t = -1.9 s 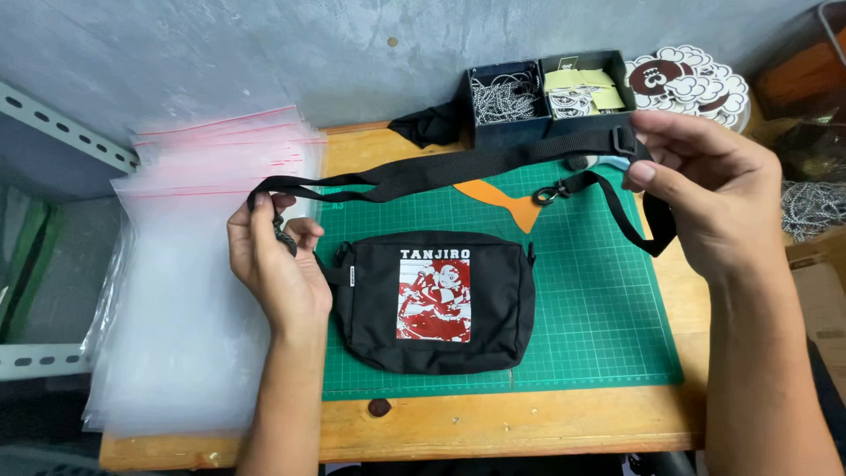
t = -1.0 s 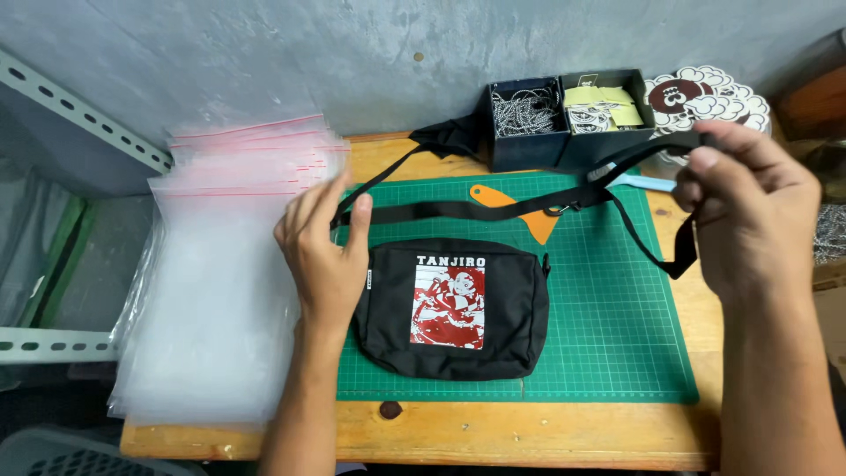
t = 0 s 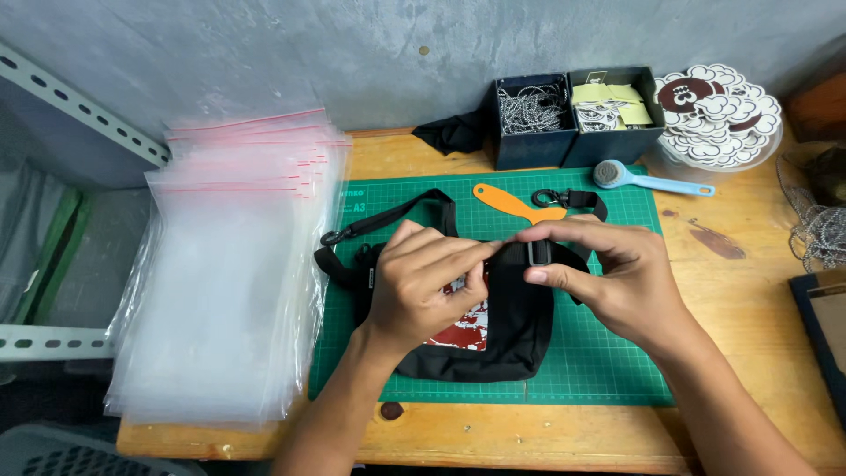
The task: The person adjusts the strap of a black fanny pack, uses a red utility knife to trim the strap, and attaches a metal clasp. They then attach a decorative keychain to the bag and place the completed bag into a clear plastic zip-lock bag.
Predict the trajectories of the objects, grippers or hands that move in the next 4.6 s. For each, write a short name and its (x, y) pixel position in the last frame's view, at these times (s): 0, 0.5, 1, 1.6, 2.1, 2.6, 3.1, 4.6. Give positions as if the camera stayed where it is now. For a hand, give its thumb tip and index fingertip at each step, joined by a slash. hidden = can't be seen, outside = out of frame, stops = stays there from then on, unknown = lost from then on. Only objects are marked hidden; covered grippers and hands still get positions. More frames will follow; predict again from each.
black strap with clasps: (513, 251) (496, 225) (496, 231) (502, 235) (510, 246) (513, 253) (505, 254) (499, 242)
left hand: (472, 252)/(499, 247) (470, 219)/(466, 216) (471, 225)/(469, 229) (487, 234)/(481, 242) (506, 251)/(506, 230) (498, 252)/(493, 240) (494, 253)/(489, 240) (497, 253)/(496, 226)
right hand: (526, 276)/(526, 241) (522, 252)/(526, 218) (526, 265)/(524, 220) (527, 253)/(521, 223) (525, 248)/(501, 226) (593, 192)/(596, 184) (550, 226)/(557, 205) (511, 264)/(507, 234)

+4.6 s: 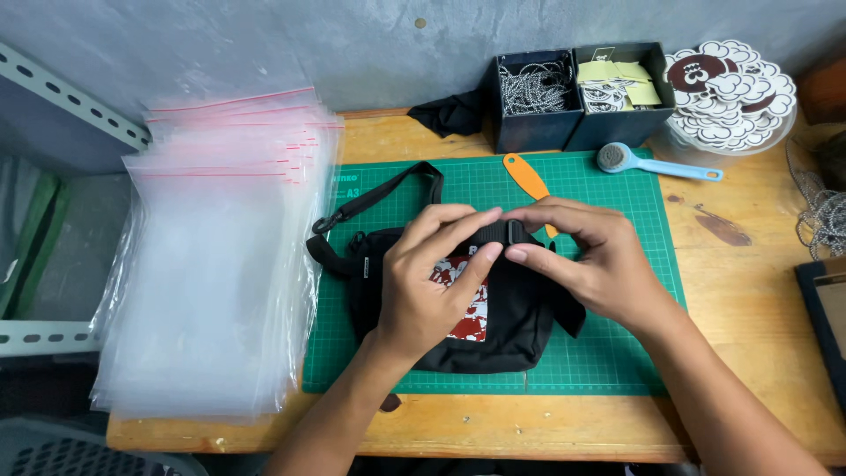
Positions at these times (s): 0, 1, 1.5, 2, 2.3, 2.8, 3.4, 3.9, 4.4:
black strap with clasps: (500, 231) (494, 238) (440, 175) (442, 232) (518, 247) (518, 234) (554, 230) (634, 220) (613, 212)
left hand: (497, 243)/(497, 215) (479, 241)/(482, 229) (274, 151)/(278, 170) (344, 181)/(325, 149) (428, 249)/(477, 209) (520, 250)/(512, 216) (546, 248)/(553, 210) (624, 229)/(630, 201) (603, 222)/(619, 186)
right hand: (511, 253)/(508, 222) (518, 264)/(507, 243) (578, 222)/(583, 207) (579, 217)/(586, 183) (560, 235)/(564, 196) (542, 237)/(523, 215) outside outside outside

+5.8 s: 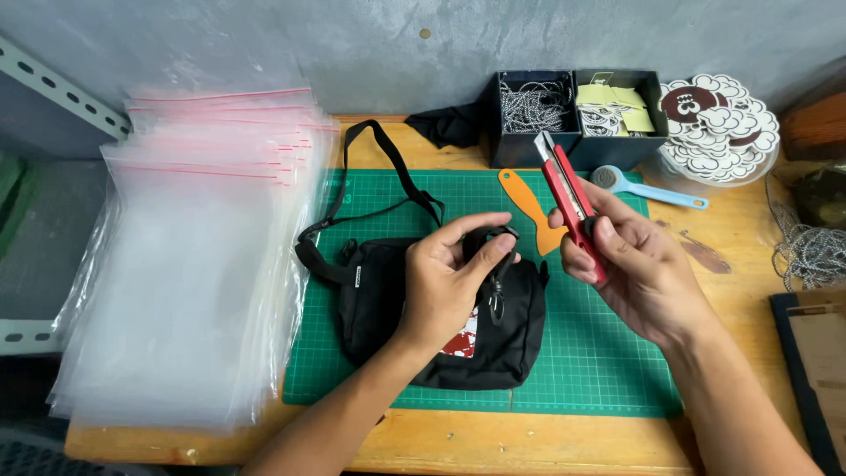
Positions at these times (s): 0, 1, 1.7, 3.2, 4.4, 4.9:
black strap with clasps: (484, 242) (481, 240) (504, 263) (521, 271) (512, 263) (516, 264)
red utility knife: (571, 205) (575, 246) (571, 254) (594, 244) (637, 189) (825, 109)
left hand: (510, 240)/(510, 219) (492, 230)/(515, 224) (526, 259)/(527, 241) (539, 264)/(533, 252) (529, 263)/(523, 253) (534, 264)/(531, 251)
right hand: (599, 229)/(558, 182) (554, 252)/(555, 249) (557, 237)/(573, 253) (543, 243)/(543, 262) (646, 190)/(624, 146) (814, 162)/(845, 64)

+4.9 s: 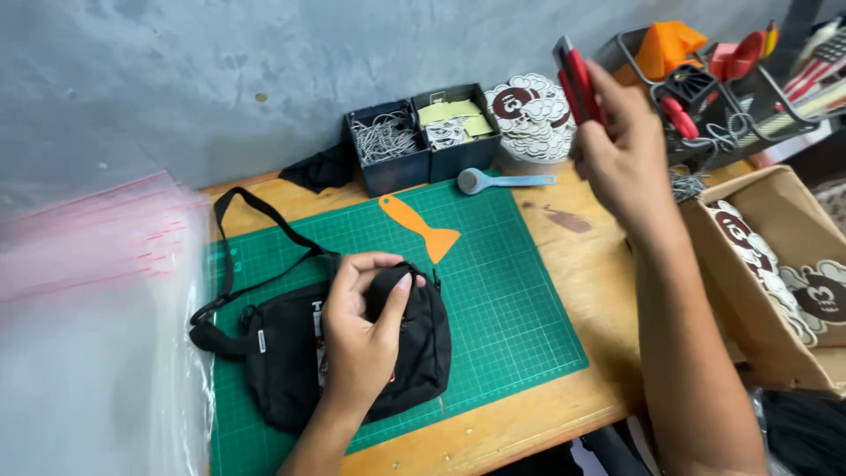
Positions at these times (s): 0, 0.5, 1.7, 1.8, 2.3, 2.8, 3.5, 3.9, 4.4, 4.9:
black fanny pack with Tanjiro print: (325, 346) (325, 346) (325, 346) (325, 346) (325, 346) (321, 354) (314, 358) (341, 384) stops
black strap with clasps: (389, 282) (494, 228) (348, 218) (290, 221) (326, 202) (324, 202) (326, 201) (324, 203) (322, 220) (312, 211)
red utility knife: (579, 90) (789, 19) hidden hidden hidden hidden hidden hidden hidden hidden
left hand: (404, 276)/(398, 266) (513, 228)/(520, 210) (330, 236)/(323, 203) (381, 261)/(379, 248) (431, 298)/(418, 277) (418, 284)/(414, 275) (412, 277)/(424, 266) (351, 265)/(372, 244) (268, 278)/(249, 262) (294, 266)/(288, 251)
right hand: (589, 130)/(580, 54) (756, 24)/(795, 7) (414, 233)/(412, 211) (424, 237)/(421, 220) (438, 260)/(444, 261) (426, 251)/(433, 257) (420, 245)/(427, 252) (420, 233)/(403, 222) (432, 241)/(422, 247) (339, 277)/(327, 267)

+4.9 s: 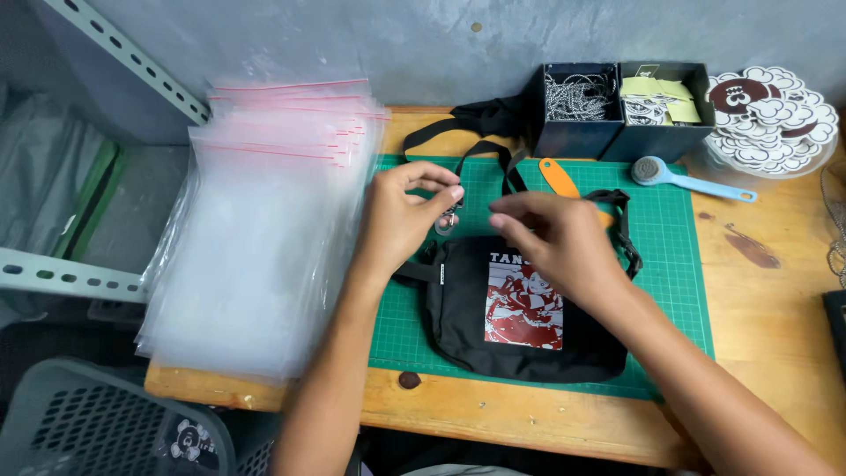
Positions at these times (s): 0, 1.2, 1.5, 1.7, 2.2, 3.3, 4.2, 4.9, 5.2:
black fanny pack with Tanjiro print: (525, 307) (525, 307) (525, 307) (525, 307) (531, 277) (520, 280) (507, 314) (501, 275) (504, 257)
black strap with clasps: (496, 149) (477, 199) (482, 200) (479, 215) (477, 139) (490, 138) (521, 204) (522, 199) (526, 169)
left hand: (460, 196)/(460, 181) (469, 213)/(470, 193) (475, 215)/(479, 191) (430, 222)/(408, 223) (444, 202)/(439, 199) (453, 173)/(442, 180) (448, 210)/(441, 196) (390, 165)/(379, 168) (373, 145)/(370, 162)
right hand: (500, 219)/(492, 206) (474, 215)/(471, 210) (485, 211)/(484, 217) (492, 168)/(481, 154) (476, 176)/(467, 154) (476, 188)/(468, 171) (580, 242)/(590, 212) (632, 246)/(618, 232) (667, 193)/(655, 172)

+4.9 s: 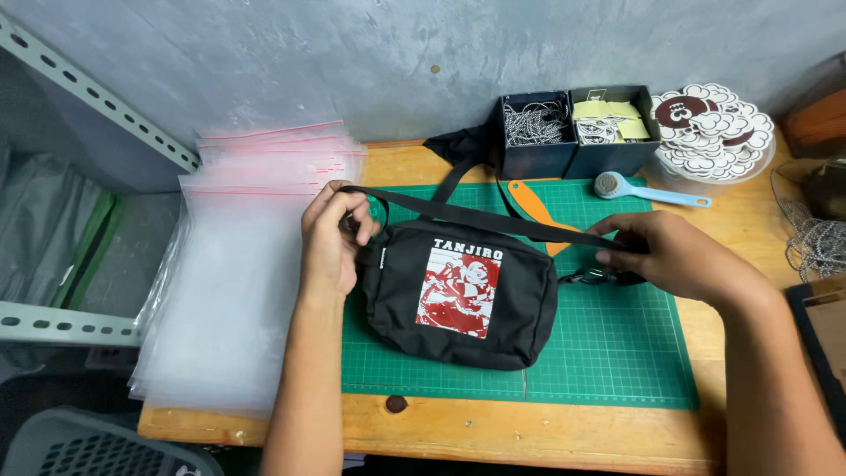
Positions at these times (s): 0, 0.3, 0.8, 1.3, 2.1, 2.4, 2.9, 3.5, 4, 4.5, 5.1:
black fanny pack with Tanjiro print: (459, 294) (455, 275) (462, 279) (460, 273) (490, 272) (487, 286) (472, 265) (503, 265) (502, 267) (521, 277) (518, 280)
black strap with clasps: (489, 221) (487, 193) (446, 206) (478, 196) (483, 157) (497, 193) (487, 184) (496, 181) (504, 188) (517, 201) (515, 215)
left hand: (361, 198)/(351, 202) (345, 182)/(344, 197) (300, 182)/(319, 200) (334, 188)/(328, 210) (377, 216)/(393, 200) (387, 210)/(369, 208) (355, 210)/(343, 214) (396, 224)/(374, 230) (370, 225)/(371, 201) (370, 208)/(386, 226) (364, 206)/(388, 201)
right hand: (598, 257)/(585, 244) (619, 206)/(607, 187) (577, 252)/(554, 215) (627, 183)/(612, 177) (671, 154)/(682, 160) (634, 179)/(645, 182) (655, 158)/(667, 165) (709, 140)/(718, 155) (692, 147)/(699, 157) (692, 149)/(697, 160) (671, 169)/(673, 172)

